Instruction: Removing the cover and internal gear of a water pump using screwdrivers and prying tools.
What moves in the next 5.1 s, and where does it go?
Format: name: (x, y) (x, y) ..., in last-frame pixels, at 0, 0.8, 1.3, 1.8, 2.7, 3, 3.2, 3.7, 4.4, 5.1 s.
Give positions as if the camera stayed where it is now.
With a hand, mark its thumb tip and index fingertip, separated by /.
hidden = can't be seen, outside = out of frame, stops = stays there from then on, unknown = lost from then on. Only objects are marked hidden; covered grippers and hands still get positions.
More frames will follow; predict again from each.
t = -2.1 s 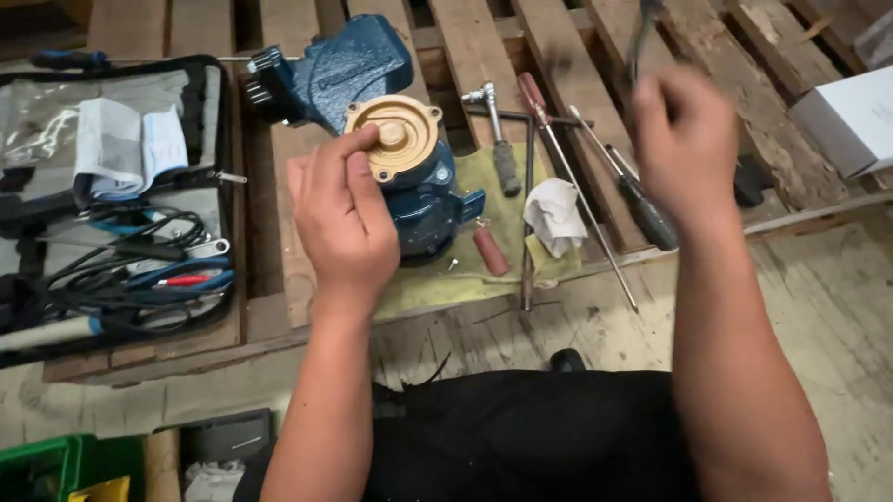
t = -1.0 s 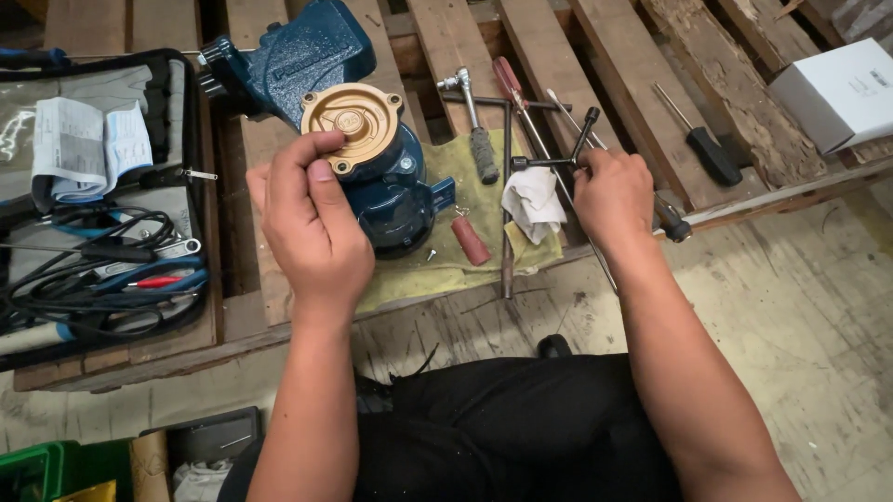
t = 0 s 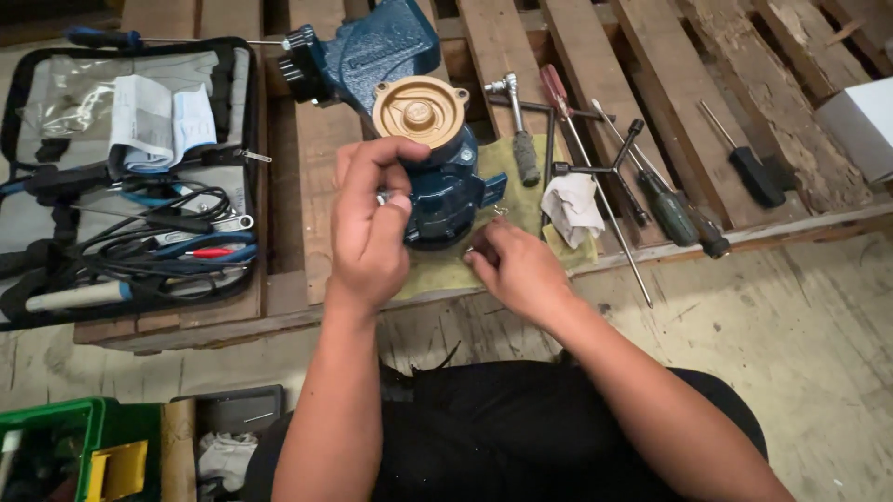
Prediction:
small silver bolts: (382, 199) (398, 198) (447, 218) (483, 234) (470, 246) stops
left hand: (403, 196)/(423, 153) (412, 196)/(394, 136) (414, 201)/(397, 133) (433, 189)/(358, 125) (442, 181)/(370, 84) (434, 182)/(356, 93) (432, 181)/(360, 90) (444, 185)/(361, 82) (410, 142)/(378, 84) (476, 134)/(424, 78)
right hand: (467, 259)/(476, 246) (407, 204)/(391, 188) (405, 203)/(397, 197) (487, 241)/(481, 230) (534, 93)/(526, 106) (351, 78)/(383, 85) (362, 78)/(403, 83) (382, 67)/(405, 74) (532, 139)/(517, 125) (659, 152)/(650, 151)

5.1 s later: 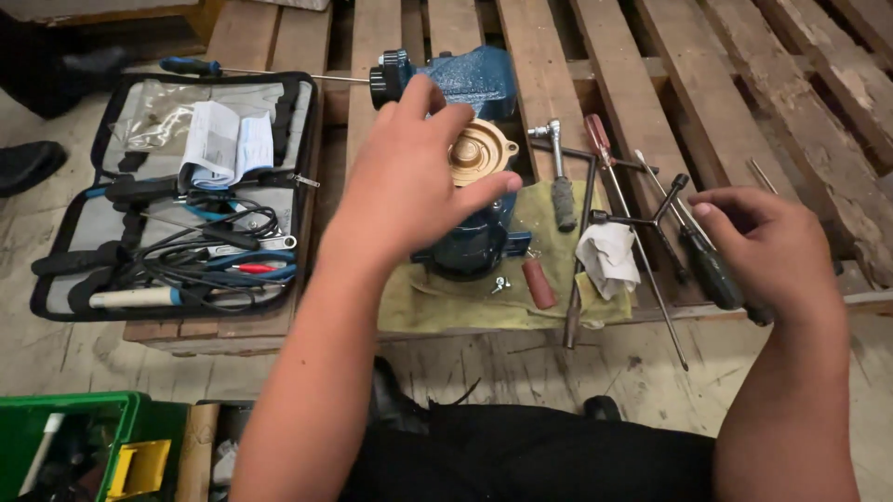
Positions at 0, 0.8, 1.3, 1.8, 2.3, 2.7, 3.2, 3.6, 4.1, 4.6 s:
dark brown-handled flat screwdriver: (728, 272) (728, 272) (728, 272) (732, 272) (815, 206) (567, 240) (550, 244) (537, 253) (529, 258) (534, 248)
left hand: (517, 183)/(470, 125) (507, 159)/(498, 135) (480, 196)/(420, 127) (470, 200)/(415, 132) (464, 213)/(409, 138) (469, 206)/(408, 142) (479, 203)/(411, 143) stops
right hand: (702, 210)/(693, 207) (717, 245)/(721, 246) (737, 249)/(734, 249) (729, 255)/(732, 260) (824, 221)/(819, 203) (605, 284)/(576, 223) (589, 282)/(561, 231) (564, 295)/(546, 238) (562, 301)/(537, 246) (566, 283)/(544, 235)

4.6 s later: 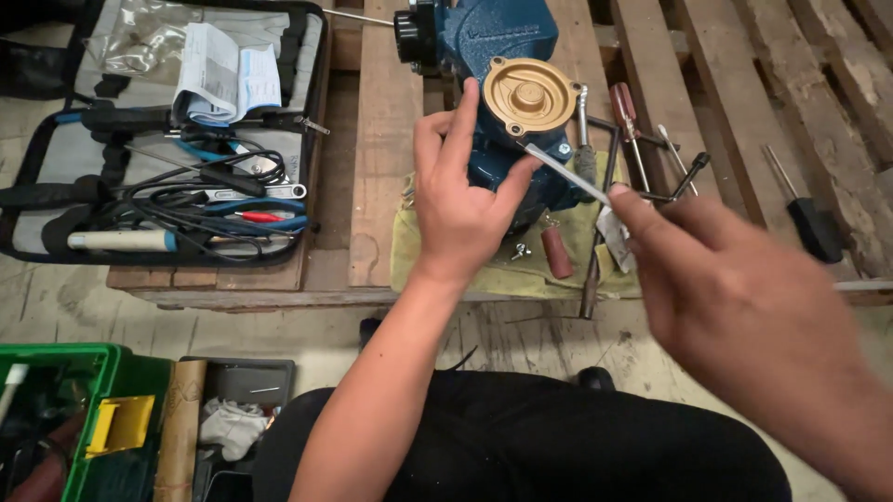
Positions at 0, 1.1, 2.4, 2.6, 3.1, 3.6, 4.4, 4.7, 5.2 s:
dark brown-handled flat screwdriver: (614, 204) (686, 175) (833, 96) (745, 200) (622, 233) (609, 224) (591, 228) (583, 228) (583, 232)
left hand: (533, 158)/(466, 86) (521, 167)/(468, 75) (531, 170)/(496, 80) (519, 160)/(480, 73) (485, 126)/(495, 67) (544, 188)/(549, 190) (598, 238)/(607, 229) (593, 236)/(600, 222) (600, 252)/(604, 225)
right hand: (634, 244)/(612, 193) (696, 215)/(679, 153) (794, 134)/(880, 59) (731, 230)/(754, 186) (623, 269)/(626, 230) (606, 269)/(623, 219) (801, 236)/(787, 225) (775, 241)/(769, 231) (759, 241)/(752, 232)

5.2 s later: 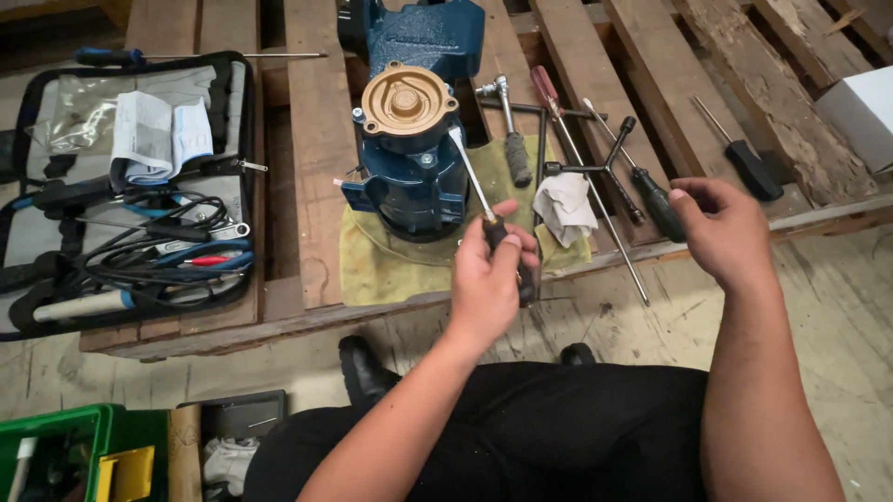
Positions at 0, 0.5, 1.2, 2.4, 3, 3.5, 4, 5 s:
green-handled flat screwdriver: (636, 170) (636, 170) (635, 172) (828, 228) (618, 363) (617, 302) (598, 308) (616, 347)
left hand: (513, 234)/(516, 208) (503, 227)/(517, 207) (510, 223)/(521, 223) (506, 220)/(517, 225) (503, 222)/(514, 226) (504, 223)/(515, 225) (505, 220)/(519, 227) (499, 220)/(514, 221)
right hand: (676, 195)/(672, 187) (674, 196)/(670, 187) (667, 202)/(672, 189) outside/(856, 192) (594, 385)/(591, 369) (592, 326)/(609, 323) (589, 333)/(611, 327) (593, 342)/(616, 338)

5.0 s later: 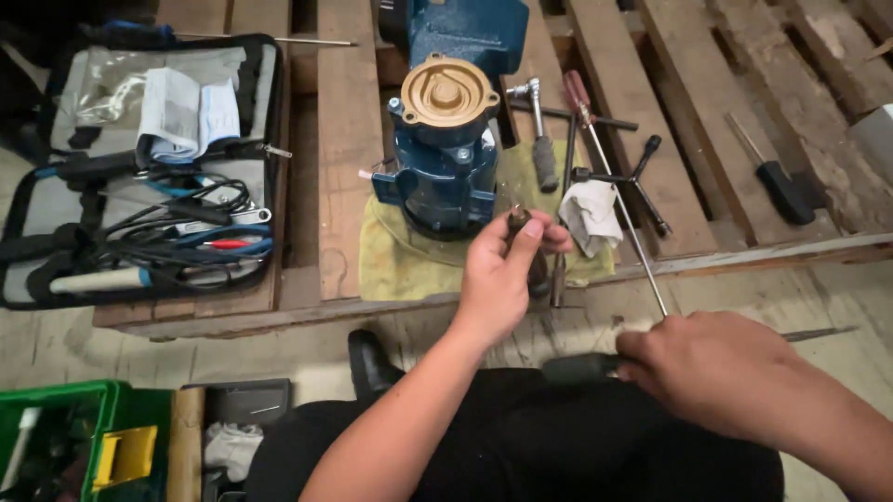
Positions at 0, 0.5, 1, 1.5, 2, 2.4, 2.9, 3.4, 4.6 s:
dark brown-handled flat screwdriver: (518, 215) (519, 211) (519, 213) (520, 211) (536, 226) (567, 237) (595, 241) (545, 216) (586, 235)
green-handled flat screwdriver: (642, 360) (631, 317) (630, 332) (641, 337) (729, 193) (699, 192) (706, 182) (706, 191) (565, 159)
left hand: (535, 220)/(549, 223) (539, 216)/(555, 219) (538, 217)/(551, 217) (539, 219)/(553, 217) (559, 232)/(569, 236) (586, 246)/(595, 245) (608, 262)/(616, 252) (565, 221)/(585, 218) (598, 258)/(603, 223)
right hand: (618, 353)/(641, 350) (621, 337)/(645, 331) (623, 346)/(647, 341) (645, 353)/(652, 344) (732, 201)/(736, 189) (696, 204)/(703, 191) (703, 191)/(714, 169) (703, 199)/(702, 182) (584, 277)/(592, 221)

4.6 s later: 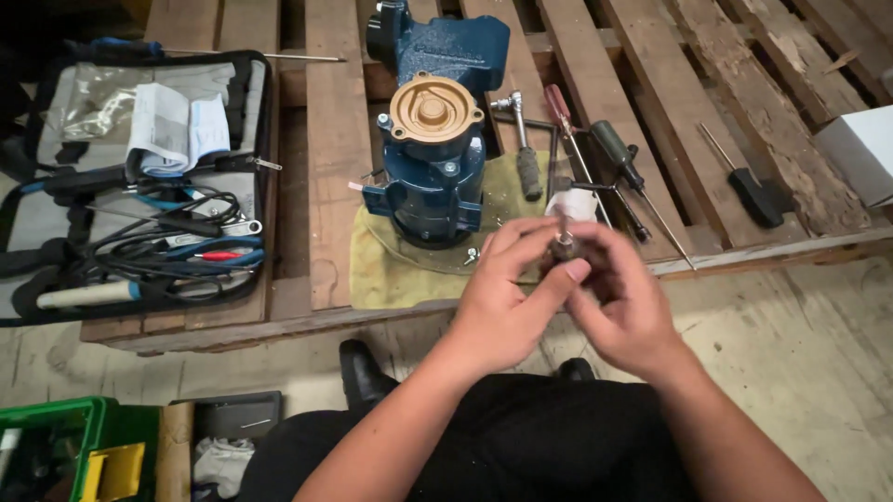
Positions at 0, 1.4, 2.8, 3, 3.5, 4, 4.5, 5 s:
dark brown-handled flat screwdriver: (564, 243) (825, 130) (581, 166) (556, 173) (583, 189) (581, 189) (575, 186) (570, 192)
left hand: (574, 264)/(578, 231) (477, 181)/(393, 111) (470, 182)/(389, 111) stops
right hand: (563, 282)/(569, 229) (816, 166)/(796, 172) (571, 206)/(577, 200) (556, 207)/(568, 199) (602, 229)/(593, 177) (606, 223)/(590, 179) (603, 228)/(584, 181) (597, 236)/(581, 189)

